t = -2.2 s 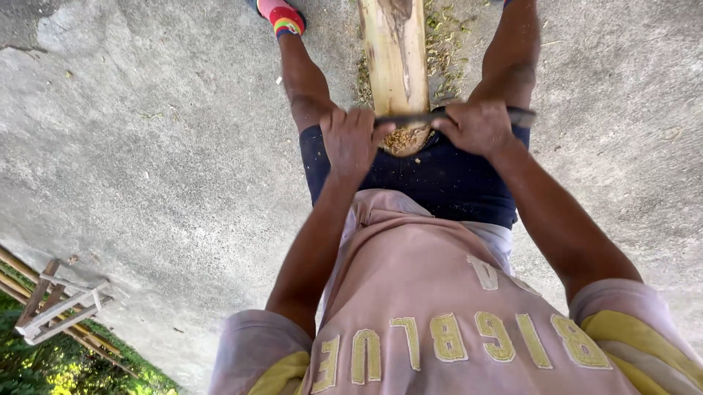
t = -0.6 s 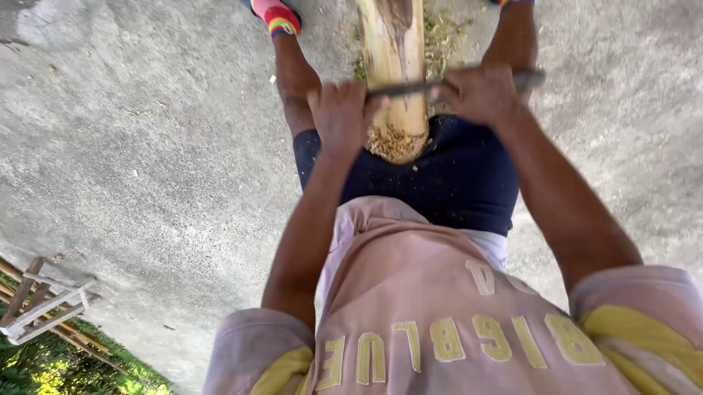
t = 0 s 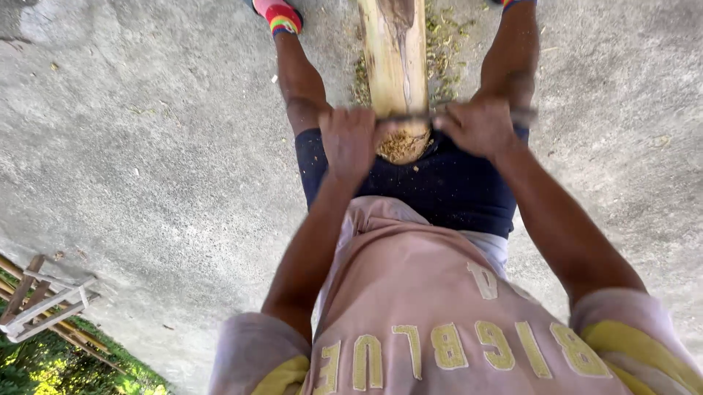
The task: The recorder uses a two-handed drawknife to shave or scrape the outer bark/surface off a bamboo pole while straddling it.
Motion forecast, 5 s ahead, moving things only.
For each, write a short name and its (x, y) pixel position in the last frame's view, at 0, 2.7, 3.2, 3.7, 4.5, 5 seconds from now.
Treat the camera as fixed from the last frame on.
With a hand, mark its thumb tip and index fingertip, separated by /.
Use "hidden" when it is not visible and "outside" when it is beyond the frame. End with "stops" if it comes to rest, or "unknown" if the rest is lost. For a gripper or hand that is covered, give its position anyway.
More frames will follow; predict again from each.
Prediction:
dark metal drawknife blade: (426, 117) hidden outside outside outside outside
right hand: (436, 125)/(461, 124) outside outside outside outside outside

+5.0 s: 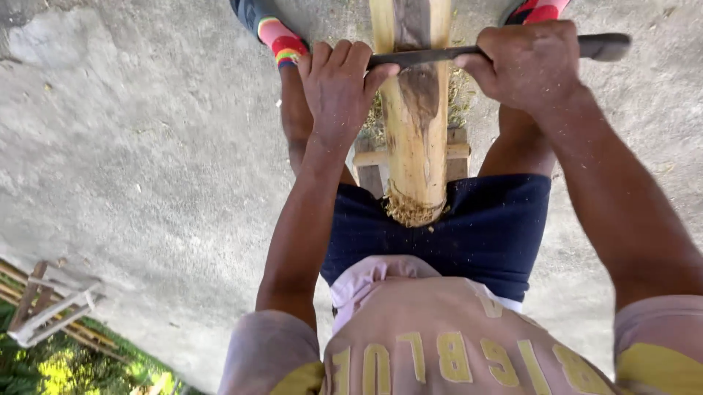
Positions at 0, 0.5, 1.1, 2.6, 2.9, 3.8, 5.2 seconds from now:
dark metal drawknife blade: (456, 53) outside (428, 97) (425, 105) (427, 112) (432, 95) (431, 124)
left hand: (397, 72)/(362, 68) outside (389, 95)/(364, 85) (388, 119)/(364, 117) (388, 126)/(364, 122) (394, 108)/(371, 103) (402, 135)/(381, 129)

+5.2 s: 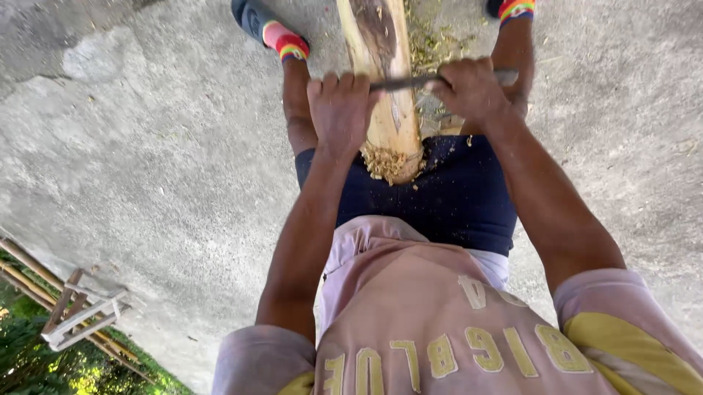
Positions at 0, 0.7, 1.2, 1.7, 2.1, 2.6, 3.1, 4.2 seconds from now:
dark metal drawknife blade: (415, 81) (418, 55) (407, 34) (409, 34) (409, 78) (420, 140) (486, 0) (434, 57)
thick shaved bamboo pole: (384, 75) (384, 75) (384, 75) (384, 75) (384, 75) (384, 75) (381, 38) (395, 47)
left hand: (384, 91)/(362, 86) (376, 68)/(355, 66) (373, 37)/(351, 25) (374, 39)/(355, 23) (374, 81)/(352, 73) (387, 146)/(368, 135) (423, 58)/(347, 53) (408, 112)/(371, 84)
right hand: (426, 80)/(446, 82) (423, 65)/(451, 66) (416, 43)/(441, 48) (417, 45)/(439, 54) (417, 78)/(443, 84) (432, 135)/(450, 133) (464, 17)/(473, 29) (437, 85)/(426, 92)

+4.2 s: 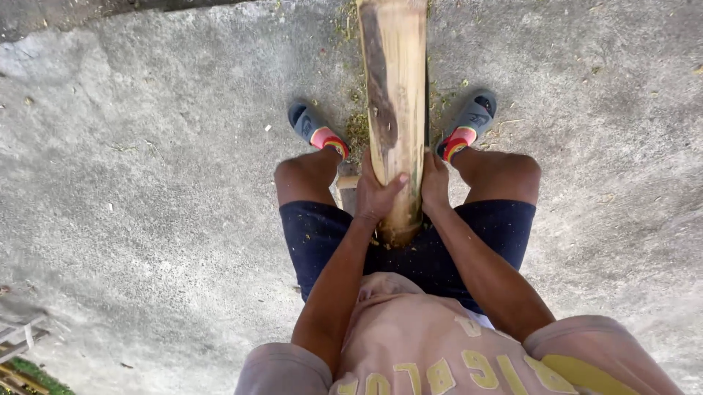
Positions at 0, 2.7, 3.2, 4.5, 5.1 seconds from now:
dark metal drawknife blade: (427, 126) (401, 98) (403, 173) (400, 110) (403, 122)
left hand: (407, 176)/(373, 145) (342, 107)/(332, 102) (353, 181)/(344, 174) (348, 109)/(334, 105) (350, 124)/(341, 120)
right hand: (428, 150)/(418, 154) (455, 89)/(456, 93) (442, 164)/(446, 167) (448, 110)/(449, 109) (444, 116)/(447, 118)

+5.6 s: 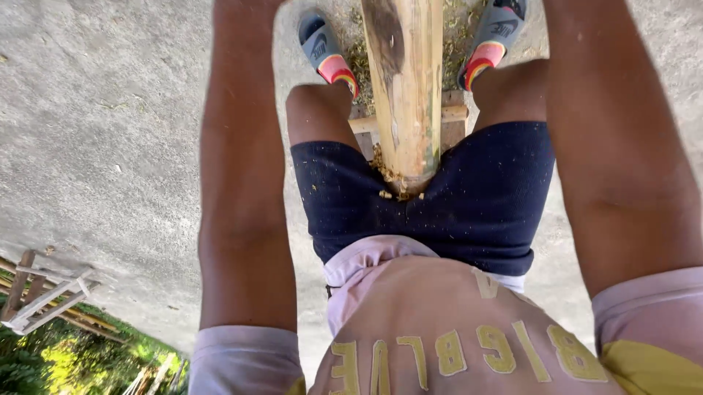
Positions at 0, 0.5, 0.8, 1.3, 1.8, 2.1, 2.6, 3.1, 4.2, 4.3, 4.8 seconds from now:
dark metal drawknife blade: (423, 57) (422, 38) (417, 121) (418, 4) (417, 70) (416, 104) (418, 9) (416, 5) (411, 17) (409, 73) (411, 45)

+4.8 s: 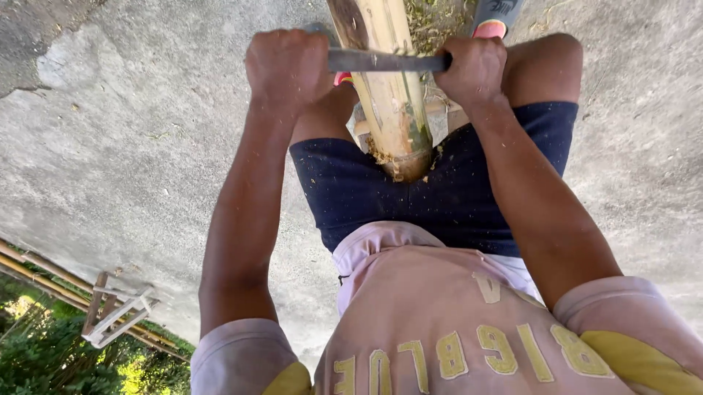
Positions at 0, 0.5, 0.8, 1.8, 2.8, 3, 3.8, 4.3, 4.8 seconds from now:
dark metal drawknife blade: (388, 63) (376, 24) (395, 125) (386, 33) (392, 59) (404, 116) (405, 49) (419, 127) (423, 140)
left hand: (319, 66)/(315, 60) (300, 48)/(298, 45) (332, 135)/(330, 134) (307, 42)/(300, 40) (351, 80)/(320, 82) (363, 130)/(339, 125) unknown
right hand: (445, 57)/(443, 59) (439, 31)/(441, 36) (443, 116)/(443, 115) unknown

